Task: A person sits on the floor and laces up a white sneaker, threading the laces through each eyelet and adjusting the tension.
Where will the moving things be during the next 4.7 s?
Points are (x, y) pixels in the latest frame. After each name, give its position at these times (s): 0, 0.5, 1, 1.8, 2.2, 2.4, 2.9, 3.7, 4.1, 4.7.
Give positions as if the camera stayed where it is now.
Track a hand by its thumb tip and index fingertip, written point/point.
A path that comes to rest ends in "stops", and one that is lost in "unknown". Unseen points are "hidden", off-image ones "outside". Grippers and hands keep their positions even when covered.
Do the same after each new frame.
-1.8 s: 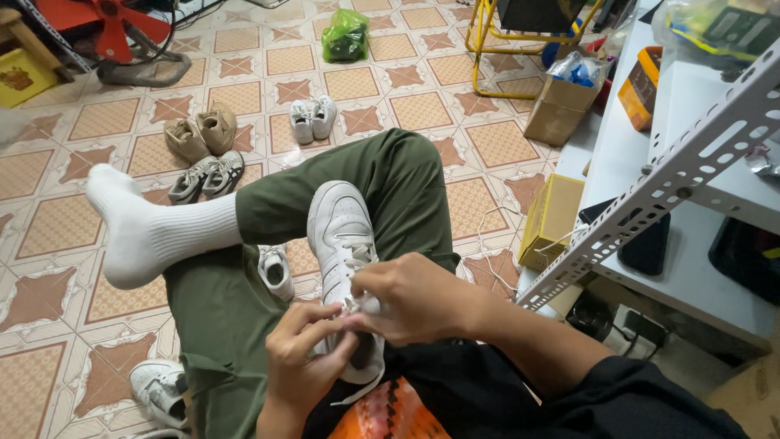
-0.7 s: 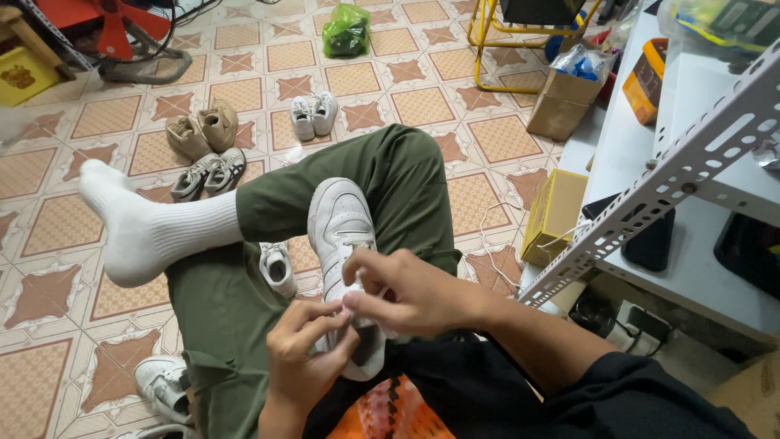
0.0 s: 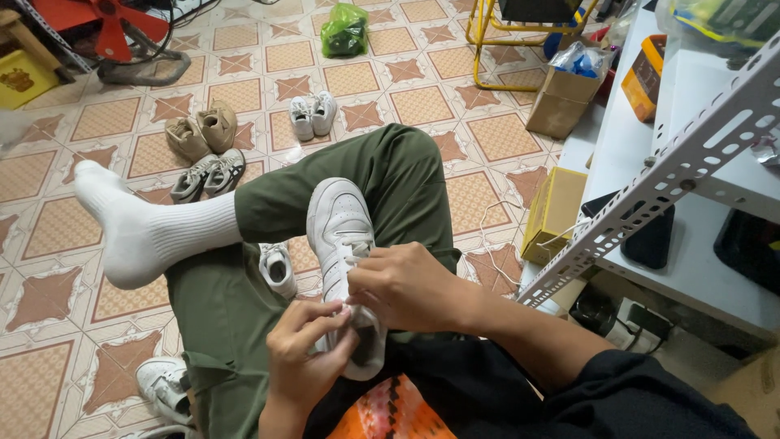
white shoelace: (356, 259) (352, 290) (366, 279) (355, 255) (353, 254) (353, 253) (353, 245) (366, 253) (359, 264) (361, 276)
left hand: (351, 330)/(349, 315) (350, 332)/(345, 320) (345, 327)/(343, 315) (347, 328)/(346, 315) (351, 331)/(351, 314) (351, 329)/(350, 314) (352, 332)/(351, 314) (360, 322)/(354, 328) (349, 316)/(343, 327) (334, 317)/(334, 323)
right hand: (359, 295)/(368, 292) (370, 296)/(348, 292) (408, 424)/(413, 423) (357, 293)/(365, 291) (370, 291)/(366, 284) (367, 292)/(361, 281) (361, 288)/(360, 279) (389, 280)/(382, 282) (355, 276)/(368, 292) (379, 275)/(388, 285)

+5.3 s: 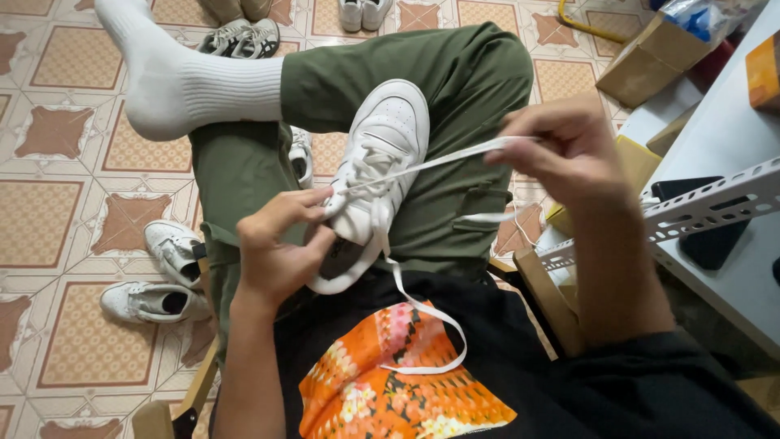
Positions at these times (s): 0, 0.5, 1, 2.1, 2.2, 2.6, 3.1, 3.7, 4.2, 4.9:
white shoelace: (388, 179) (371, 198) (363, 207) (367, 216) (366, 216) (369, 213) (368, 213) (364, 213) (369, 220) (369, 209)
left hand: (326, 218)/(326, 223) (336, 229)/(328, 214) (337, 228)/(338, 169) (340, 230)/(348, 191) (337, 230)/(346, 192) (339, 229)/(352, 196) (334, 226)/(347, 193) (331, 223)/(346, 189) (333, 227)/(348, 197) (334, 230)/(351, 200)
right hand: (499, 156)/(497, 172) (478, 282)/(467, 295) (376, 207)/(370, 197) (374, 227)/(381, 231) (377, 232)/(386, 236) (374, 211)/(383, 221) (381, 227)/(388, 236) (382, 239)/(389, 255) (393, 305)/(420, 311) (377, 244)/(375, 252)

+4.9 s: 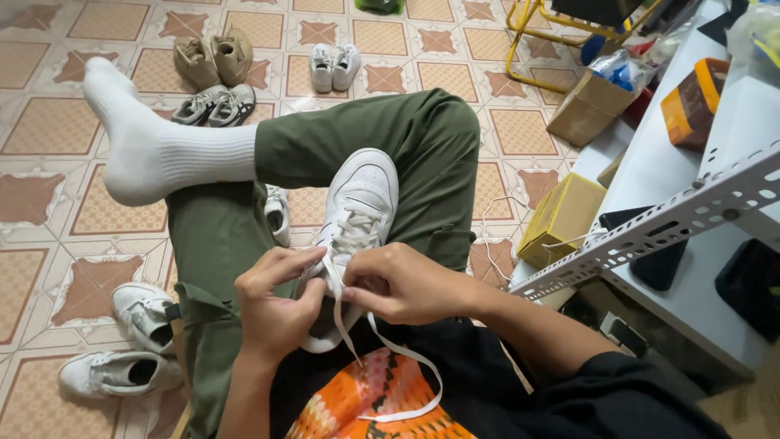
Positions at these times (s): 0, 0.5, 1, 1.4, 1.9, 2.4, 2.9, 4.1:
white shoelace: (344, 256) (344, 254) (348, 262) (344, 257) (342, 256) (343, 258) (338, 260) (336, 238)
right hand: (352, 289)/(351, 297) (364, 289)/(357, 288) (384, 334)/(379, 339) (370, 308)/(358, 310) (355, 278)/(379, 294) (370, 285)/(375, 302) (369, 265)/(372, 287) (330, 273)/(340, 262)

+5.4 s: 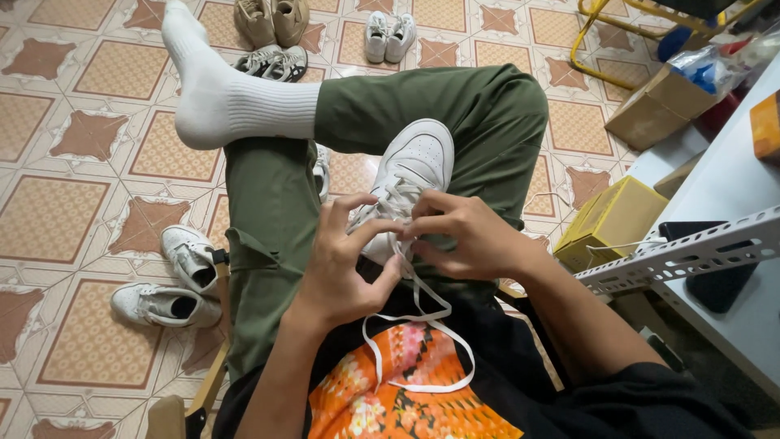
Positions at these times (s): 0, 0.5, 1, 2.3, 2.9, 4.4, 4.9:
left hand: (396, 258)/(402, 229) (392, 275)/(380, 271) (202, 289)/(220, 278) (409, 226)/(408, 229) (415, 257)/(407, 245) (419, 253)/(397, 254) (416, 247)/(400, 247)
right hand: (419, 246)/(413, 244) (479, 235)/(470, 242) (598, 241)/(675, 236) (420, 251)/(423, 235) (420, 256)/(424, 237) (425, 257)/(425, 241) (426, 259)/(425, 242)

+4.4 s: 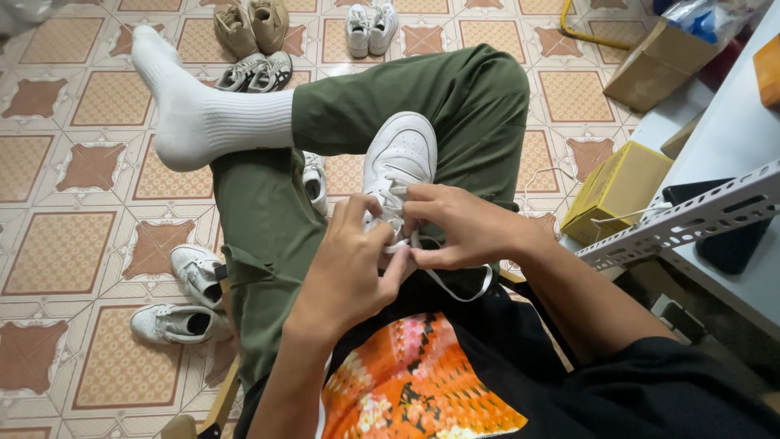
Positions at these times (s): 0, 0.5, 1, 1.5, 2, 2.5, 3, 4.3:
white shoelace: (394, 232) (396, 213) (391, 221) (393, 218) (396, 219) (385, 231) (394, 223) (383, 225)
left hand: (409, 250)/(387, 253) (406, 244)/(391, 246) (367, 229)/(370, 240) (410, 256)/(403, 251) (397, 247)/(393, 245) (336, 238)/(338, 249) (398, 259)/(388, 237) (298, 208)/(305, 212)

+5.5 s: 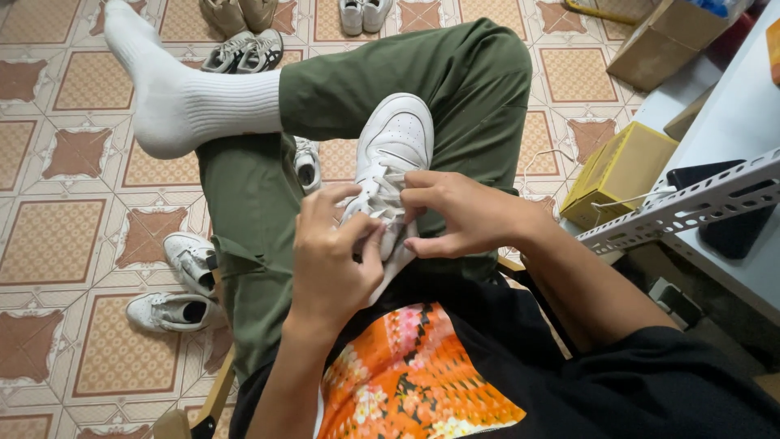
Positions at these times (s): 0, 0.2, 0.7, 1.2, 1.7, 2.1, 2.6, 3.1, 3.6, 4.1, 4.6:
white shoelace: (384, 207) (381, 216) (386, 205) (388, 202) (384, 212) (377, 214) (367, 214) (370, 207) (376, 208) stops
left hand: (384, 225)/(380, 230) (386, 246)/(376, 265) (367, 222)/(372, 214) (378, 224)/(369, 216) (370, 206)/(365, 218) (364, 212)/(358, 231) (326, 215)/(330, 237) (233, 174)/(261, 202) (200, 170)/(233, 200) (194, 172)/(227, 205) (251, 175)/(270, 197)
right hand: (412, 244)/(414, 226) (412, 244)/(411, 223) (397, 244)/(415, 206) (405, 248)/(412, 222) (399, 244)/(412, 219) (393, 222)/(407, 227) (402, 224)/(406, 231) (464, 192)/(414, 211) (515, 149)/(441, 197) (534, 136)/(478, 218) (543, 169)/(535, 234)

